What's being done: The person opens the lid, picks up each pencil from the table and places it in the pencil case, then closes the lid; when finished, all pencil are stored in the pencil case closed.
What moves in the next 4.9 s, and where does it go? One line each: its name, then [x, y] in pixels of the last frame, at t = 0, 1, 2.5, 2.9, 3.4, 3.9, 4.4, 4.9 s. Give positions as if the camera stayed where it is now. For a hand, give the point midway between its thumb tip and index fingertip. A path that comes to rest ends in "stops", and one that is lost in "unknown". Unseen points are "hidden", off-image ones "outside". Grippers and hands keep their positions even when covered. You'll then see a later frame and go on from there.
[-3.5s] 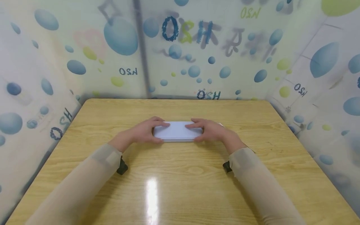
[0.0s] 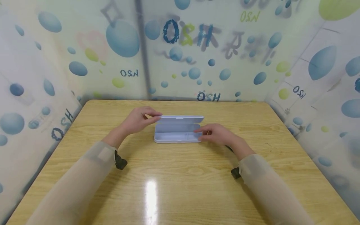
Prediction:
left hand: [158, 117] [155, 108] [154, 113] [154, 113] [156, 128] [156, 134] stops

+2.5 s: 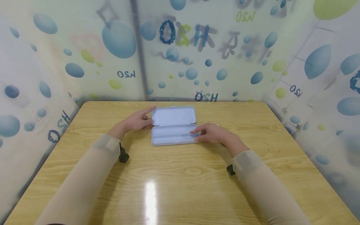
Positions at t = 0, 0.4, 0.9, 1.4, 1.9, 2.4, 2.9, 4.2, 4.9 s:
left hand: [151, 114] [151, 113] [154, 129] [154, 134] stops
right hand: [190, 137] [190, 137] [190, 137] [190, 137] [190, 137] [190, 137] [211, 128] [228, 134] [228, 134]

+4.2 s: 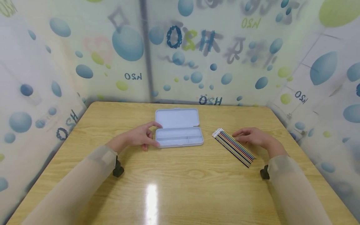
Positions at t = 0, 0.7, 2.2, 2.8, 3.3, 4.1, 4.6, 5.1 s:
yellow pencil: [239, 144] [239, 144] [240, 141] [242, 141] [242, 137] [225, 130] [210, 129] [197, 129]
right hand: [232, 137] [231, 137] [232, 137] [234, 138] [235, 133] [218, 128] [202, 128] [187, 128]

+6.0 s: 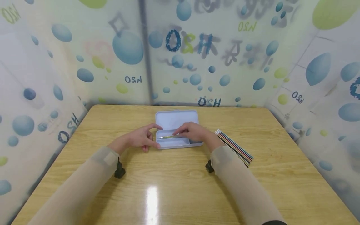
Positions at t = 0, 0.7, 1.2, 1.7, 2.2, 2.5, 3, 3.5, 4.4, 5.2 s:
green pencil: [237, 144] [237, 144] [237, 144] [237, 144] [237, 144] [237, 144] [237, 143] [237, 141] [237, 139] [238, 134]
right hand: [174, 134] [173, 134] [196, 130] [223, 132] [231, 136] [229, 138] [229, 138] [230, 137] [230, 137] [232, 132]

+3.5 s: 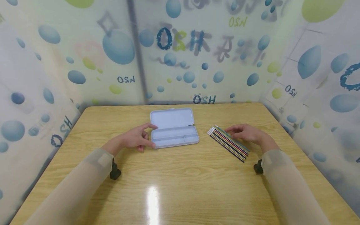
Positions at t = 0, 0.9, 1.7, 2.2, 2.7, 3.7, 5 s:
green pencil: [232, 137] [232, 136] [233, 130] [225, 125] [209, 126] [181, 132] [174, 136]
right hand: [225, 134] [225, 133] [227, 128] [219, 124] [201, 125] [175, 131] [179, 129]

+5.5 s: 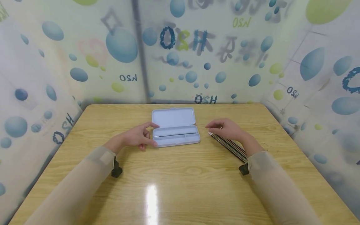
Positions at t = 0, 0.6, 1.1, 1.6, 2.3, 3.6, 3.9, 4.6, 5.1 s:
dark blue pencil: [232, 141] [232, 141] [232, 141] [232, 140] [232, 138] [233, 135] [233, 131] [216, 127] [199, 126]
right hand: [205, 129] [224, 133] [225, 135] [225, 136] [225, 135] [227, 132] [228, 129] [209, 125] [193, 126]

